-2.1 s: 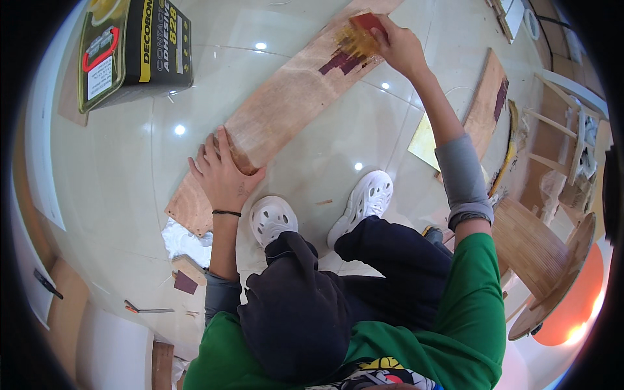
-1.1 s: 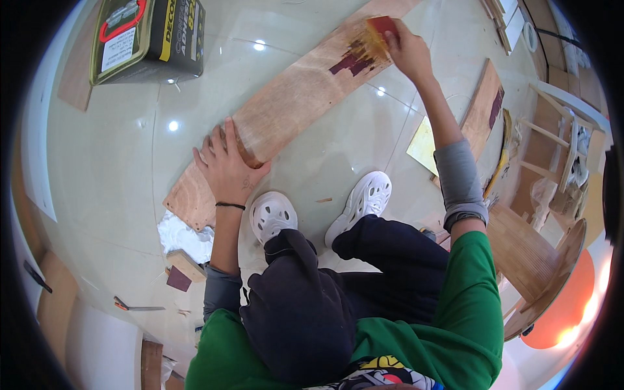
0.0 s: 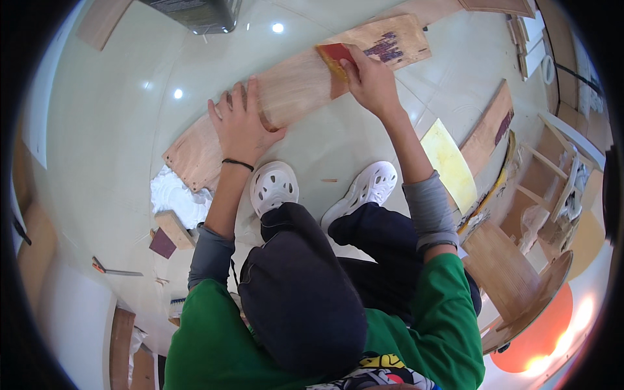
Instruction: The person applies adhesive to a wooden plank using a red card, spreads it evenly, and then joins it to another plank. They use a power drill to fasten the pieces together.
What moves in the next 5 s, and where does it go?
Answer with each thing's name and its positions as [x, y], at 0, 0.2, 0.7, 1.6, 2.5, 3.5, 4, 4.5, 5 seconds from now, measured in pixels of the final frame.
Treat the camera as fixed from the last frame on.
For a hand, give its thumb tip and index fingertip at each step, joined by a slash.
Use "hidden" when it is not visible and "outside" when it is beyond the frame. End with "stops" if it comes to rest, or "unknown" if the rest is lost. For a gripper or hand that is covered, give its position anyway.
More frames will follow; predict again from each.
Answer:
red spreader card: [335, 58] [401, 42] [383, 45] [402, 62] [428, 47] [430, 53] [409, 58] [407, 47] [371, 50]
long wooden plank: [297, 88] [304, 82] [305, 84] [318, 76] [318, 77] [298, 88] [297, 89] [289, 98] [281, 88]
left hand: [281, 129]/[255, 77] [281, 127]/[257, 77] [281, 129]/[255, 77] [271, 127]/[250, 76] [269, 126]/[248, 72] [275, 123]/[252, 72] [278, 123]/[254, 74] [253, 120]/[206, 83] [155, 144]/[171, 142]
right hand: [345, 64]/[346, 49] [403, 38]/[408, 29] [389, 49]/[395, 38] [420, 75]/[406, 62] [441, 57]/[435, 43] [436, 58]/[439, 46] [412, 65]/[416, 54] [410, 49]/[415, 37] [379, 50]/[382, 37]

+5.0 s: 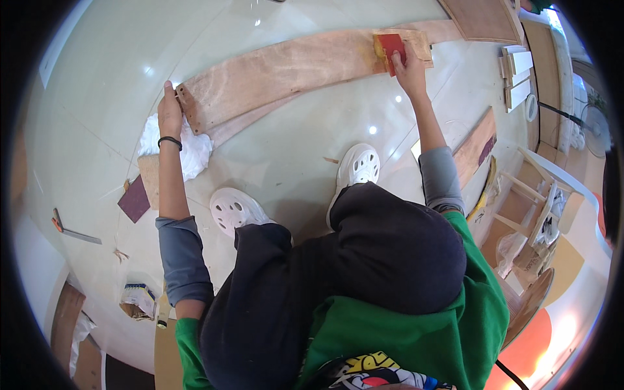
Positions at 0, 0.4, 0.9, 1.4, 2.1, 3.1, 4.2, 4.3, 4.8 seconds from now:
red spreader card: [390, 51] [403, 44] [368, 48] [375, 43] [389, 39] [317, 44] [392, 48] [389, 48] [379, 52]
long wooden plank: [306, 64] [310, 63] [302, 65] [304, 64] [307, 64] [291, 67] [311, 63] [309, 63] [299, 67]
left hand: [169, 82]/[181, 92] [166, 83]/[185, 90] [167, 83]/[188, 89] [167, 82]/[190, 87] [167, 82]/[190, 87] [166, 82]/[195, 86] [156, 89]/[182, 92] [159, 90]/[181, 95] [183, 84]/[196, 88]
right hand: [397, 50]/[400, 42] [407, 41]/[411, 35] [373, 47]/[377, 40] [377, 41]/[383, 37] [387, 39]/[394, 33] [317, 44]/[320, 33] [395, 48]/[400, 41] [392, 49]/[396, 42] [383, 53]/[388, 47]

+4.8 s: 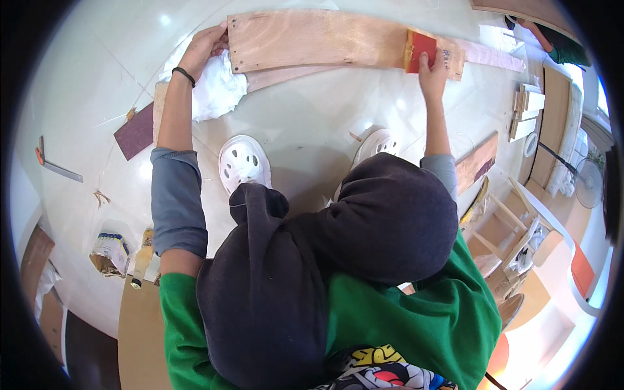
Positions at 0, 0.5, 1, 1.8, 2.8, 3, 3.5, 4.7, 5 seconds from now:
red spreader card: [420, 51] [455, 60] [451, 60] [448, 59] [434, 43] [438, 50] [425, 53] [447, 55] [447, 60]
long wooden plank: [349, 40] [353, 36] [357, 34] [377, 39] [367, 41] [371, 44] [382, 53] [371, 58] [371, 57]
left hand: [226, 22]/[235, 31] [226, 10]/[260, 7] outside outside [255, 5]/outside [259, 2]/outside [274, 9]/[346, 9] [232, 32]/[317, 30] [254, 32]/[309, 25]
right hand: [424, 53]/[429, 49] [458, 62]/[463, 57] [456, 60]/[460, 55] [454, 56]/[457, 48] [438, 42]/[444, 32] [447, 46]/[450, 39] [434, 51]/[438, 40] [456, 53]/[461, 44] [454, 59]/[458, 50]

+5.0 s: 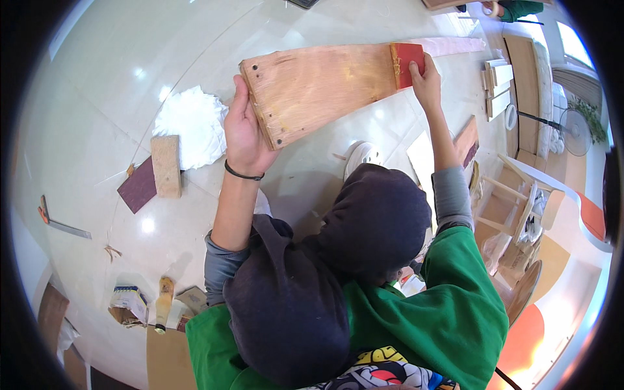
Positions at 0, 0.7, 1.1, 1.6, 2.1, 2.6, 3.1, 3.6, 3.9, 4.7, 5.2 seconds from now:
red spreader card: [408, 64] [360, 90] [474, 87] [371, 86] [348, 68] [307, 99] [352, 121] [423, 69] [428, 75] [400, 85] [374, 89]
long wooden plank: [339, 80] [340, 87] [359, 78] [325, 79] [326, 81] [327, 77] [321, 70] [316, 69] [341, 66] stops
black and gold adhesive can: [303, 3] [303, 3] [303, 3] [303, 3] [303, 3] [303, 3] [303, 3] [303, 3] [303, 3] outside outside
left hand: [235, 80]/[280, 65] [268, 71]/[330, 54] [258, 70]/[310, 57] [217, 85]/[258, 73] [217, 81]/[258, 69] [212, 86]/[251, 76] [184, 73]/[203, 73] [173, 69]/[183, 85] [222, 26]/[193, 13] outside outside
right hand: [413, 61]/[415, 52] [373, 91]/[377, 69] [491, 97]/[491, 76] [386, 107]/[385, 95] [371, 86]/[371, 70] [317, 115]/[317, 94] [361, 121]/[363, 113] [425, 75]/[429, 71] [430, 80]/[433, 77] [399, 95]/[404, 89] [378, 92]/[383, 85]

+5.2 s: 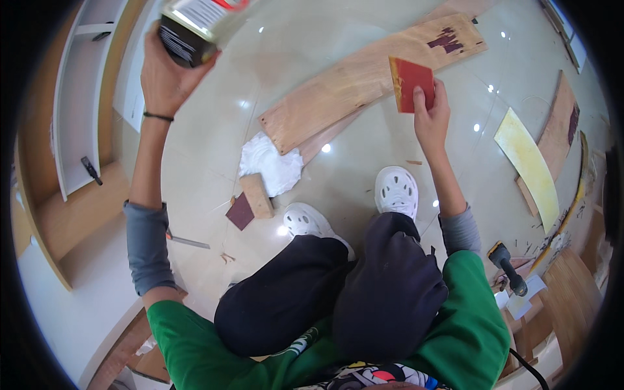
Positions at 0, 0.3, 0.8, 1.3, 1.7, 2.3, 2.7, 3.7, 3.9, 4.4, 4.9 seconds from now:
red spreader card: [411, 85] [349, 84] [342, 101] [349, 96] [360, 93] [359, 91] [356, 85] [333, 78] [337, 81] [320, 93] [308, 55]
black and gold adhesive can: [198, 24] [204, 123] [253, 109] [282, 94] [327, 82] [312, 76] [287, 78] [259, 102] [250, 105] [234, 96] [217, 103]
left hand: [216, 53]/[168, 22] [202, 130]/[236, 85] [212, 124]/[273, 90] [221, 97]/[293, 64] [245, 86]/[322, 64] [239, 93]/[313, 61] [227, 101]/[300, 63] [218, 131]/[257, 63] [213, 139]/[237, 72] [213, 132]/[192, 78] [209, 144]/[171, 97]
right hand: [416, 88]/[421, 77] [355, 86]/[360, 72] [350, 103]/[356, 91] [356, 100]/[362, 89] [367, 99]/[373, 87] [365, 100]/[368, 89] [362, 96]/[363, 88] [350, 92]/[341, 71] [351, 96]/[342, 78] [332, 103]/[317, 89] [324, 63]/[305, 49]

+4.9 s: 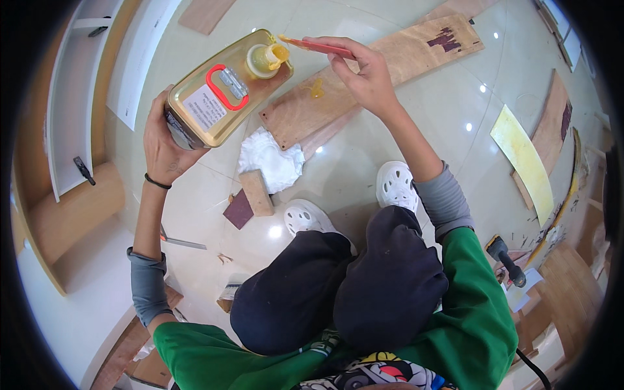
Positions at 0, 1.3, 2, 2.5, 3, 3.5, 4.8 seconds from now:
red spreader card: [317, 47] [315, 50] [294, 54] [296, 50] [398, 91] [406, 85] [394, 84]
long wooden plank: [375, 66] [375, 66] [371, 87] [370, 91] [381, 103] [402, 102] [413, 100]
black and gold adhesive can: [222, 93] [182, 96] stops
left hand: [210, 136]/[174, 86] [242, 127]/[224, 132] [260, 128]/[273, 124] [261, 136]/[265, 126] [266, 141]/[293, 126] [267, 123]/[303, 102] [259, 104]/[316, 79]
right hand: [332, 56]/[315, 41] [312, 48]/[304, 38] [300, 51]/[290, 45] [298, 41]/[286, 38] [402, 89]/[403, 71] [407, 83]/[415, 64] [399, 83]/[406, 49]

